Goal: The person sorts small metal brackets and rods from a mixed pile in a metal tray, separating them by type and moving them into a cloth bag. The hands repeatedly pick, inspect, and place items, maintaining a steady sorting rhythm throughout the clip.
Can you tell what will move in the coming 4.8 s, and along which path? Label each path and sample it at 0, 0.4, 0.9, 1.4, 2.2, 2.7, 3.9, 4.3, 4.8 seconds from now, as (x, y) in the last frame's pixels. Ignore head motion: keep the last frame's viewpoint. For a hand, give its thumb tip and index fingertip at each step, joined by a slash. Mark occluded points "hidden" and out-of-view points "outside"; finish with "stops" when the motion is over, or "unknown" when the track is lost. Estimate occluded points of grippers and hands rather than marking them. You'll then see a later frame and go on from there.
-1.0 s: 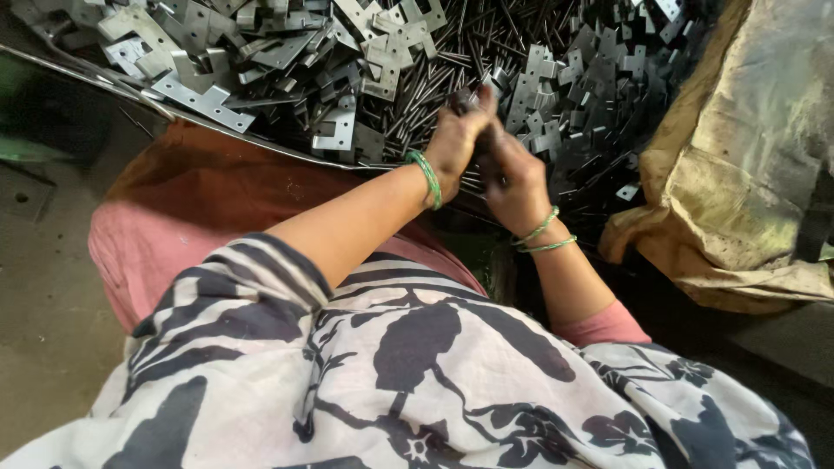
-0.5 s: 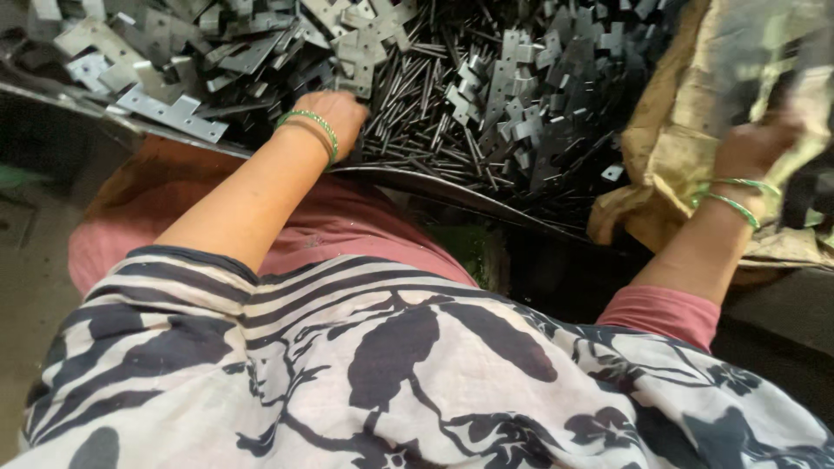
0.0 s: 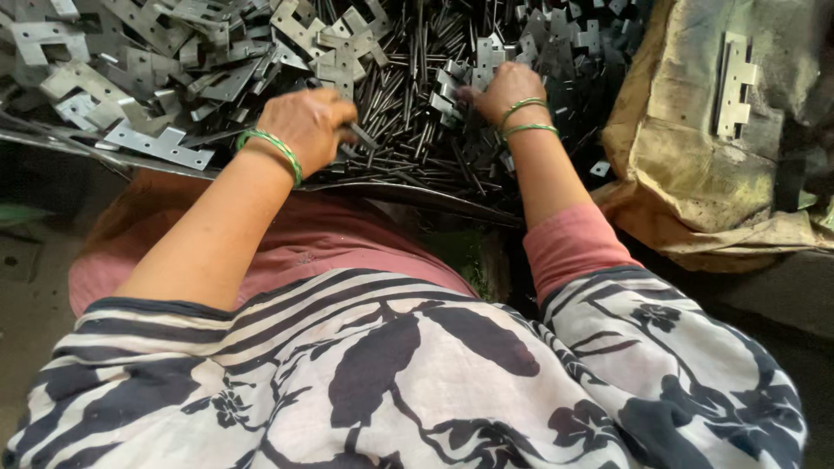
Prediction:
silver notched hinge leaf: (347, 124) (343, 62) hidden hidden (410, 122) outside (741, 106) stops
dark grey notched hinge leaf: hidden hidden (499, 118) (499, 122) (417, 125) outside (757, 106) stops
left hand: (346, 136)/(347, 125) (291, 50)/(290, 57) (397, 146)/(412, 129) (410, 159)/(415, 155) (390, 70)/(432, 85) (324, 109)/(305, 63) (282, 111)/(277, 101) stops
right hand: (463, 92)/(509, 82) (460, 88)/(478, 88) (529, 90)/(513, 88) (533, 97)/(519, 95) (424, 151)/(423, 89) (810, 101)/(797, 89) (422, 150)/(393, 141) (415, 134)/(397, 130) (461, 130)/(449, 121)

